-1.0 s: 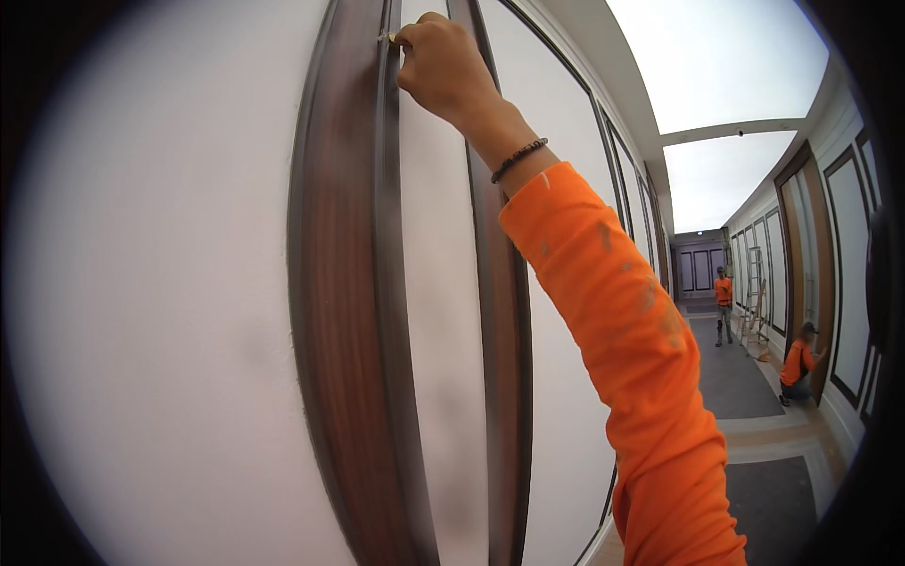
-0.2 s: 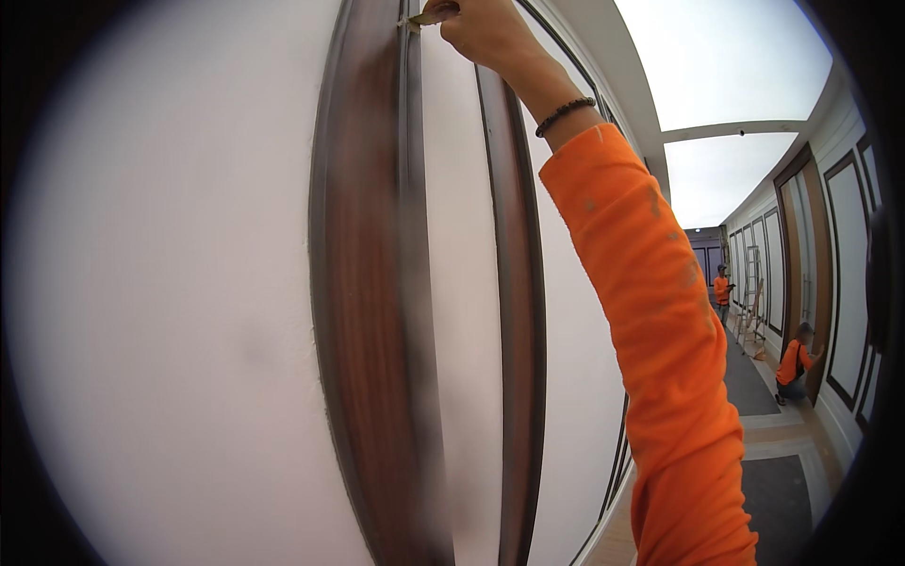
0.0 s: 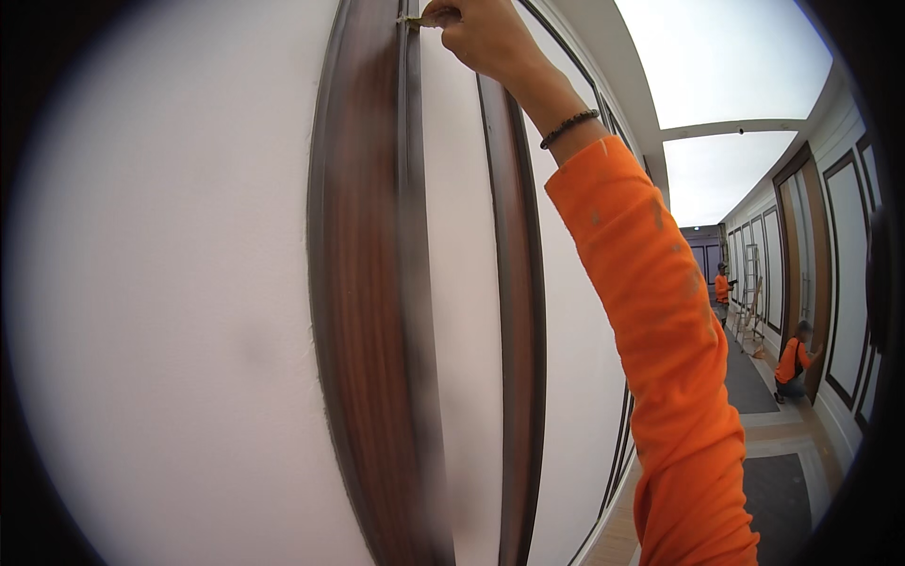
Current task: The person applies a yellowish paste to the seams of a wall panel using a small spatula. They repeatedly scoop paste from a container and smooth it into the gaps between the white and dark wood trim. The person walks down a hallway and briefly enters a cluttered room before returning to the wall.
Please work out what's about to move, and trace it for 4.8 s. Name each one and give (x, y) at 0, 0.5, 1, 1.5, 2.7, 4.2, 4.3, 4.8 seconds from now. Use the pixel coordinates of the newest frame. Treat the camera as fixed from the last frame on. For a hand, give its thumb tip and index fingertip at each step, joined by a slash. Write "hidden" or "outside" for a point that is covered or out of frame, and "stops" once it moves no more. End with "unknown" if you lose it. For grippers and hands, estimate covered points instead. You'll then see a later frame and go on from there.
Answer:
small paste-covered spatula: (421, 21) (423, 9) (410, 25) (441, 30) (469, 33) outside (590, 543) (597, 521)
round container of yellow paste: hidden hidden hidden hidden hidden outside outside (639, 530)
left hand: outside outside outside outside outside outside outside (645, 553)/(610, 533)
right hand: (447, 19)/(431, 18) (443, 1)/(432, 2) (431, 31)/(415, 31) (461, 21)/(446, 26) (492, 49)/(478, 42) (589, 559)/(579, 562) (591, 533)/(582, 533) (598, 512)/(587, 515)

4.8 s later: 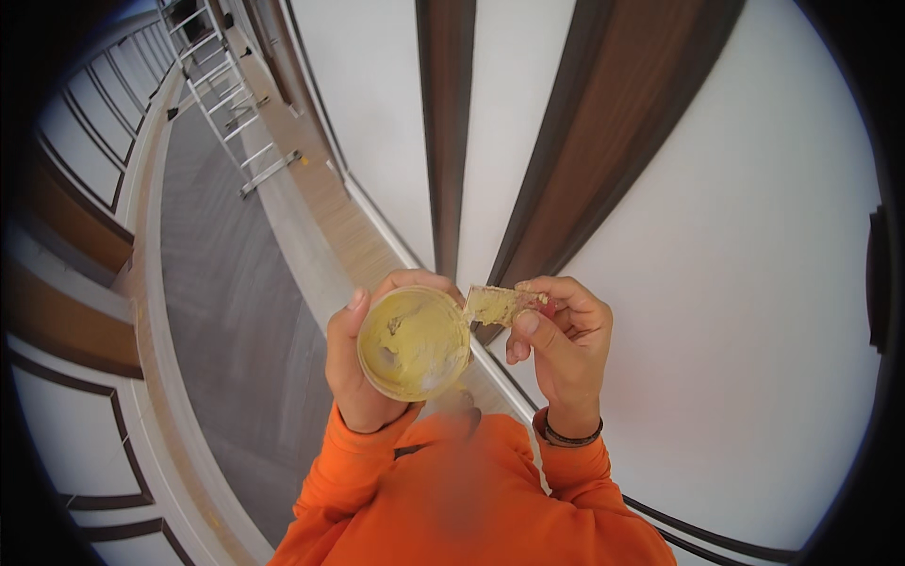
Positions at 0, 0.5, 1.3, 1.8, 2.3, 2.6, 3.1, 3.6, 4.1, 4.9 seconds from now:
small paste-covered spatula: (498, 306) (462, 333) (393, 368) (367, 354) (344, 379) (350, 388) (350, 355) (344, 366) (347, 383) (346, 393)
round container of yellow paste: (413, 342) (382, 341) (313, 340) (285, 354) (286, 368) (292, 366) (295, 361) (293, 367) (300, 369) (299, 374)
left hand: (341, 291)/(440, 286) (318, 291)/(406, 291) (260, 313)/(321, 294) (236, 343)/(297, 314) (228, 357)/(309, 326) (228, 364)/(314, 329) (227, 359)/(318, 324) (229, 359)/(317, 329) (232, 360)/(321, 332) (227, 367)/(317, 334)
right hand: (520, 317)/(521, 293) (481, 338)/(492, 328) (412, 371)/(400, 370) (391, 355)/(370, 345) (385, 375)/(353, 374) (386, 386)/(357, 382) (383, 355)/(360, 347) (387, 366)/(351, 357) (385, 378)/(354, 374) (374, 387)/(358, 380)

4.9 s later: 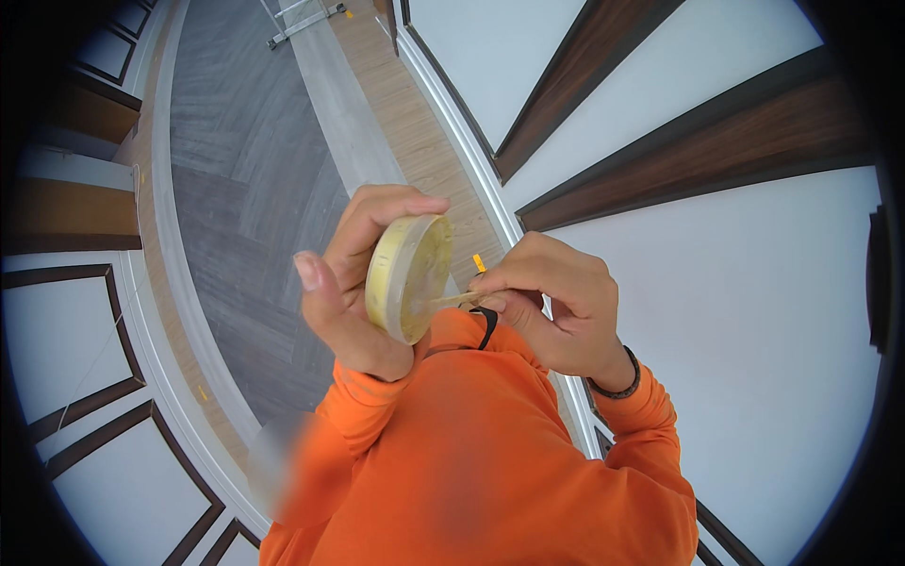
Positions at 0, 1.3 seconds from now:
small paste-covered spatula: (451, 301) (597, 179)
round container of yellow paste: (409, 277) (442, 232)
left hand: (273, 263)/(437, 210) (375, 182)/(462, 179)
right hand: (491, 297)/(480, 287) (618, 213)/(579, 183)

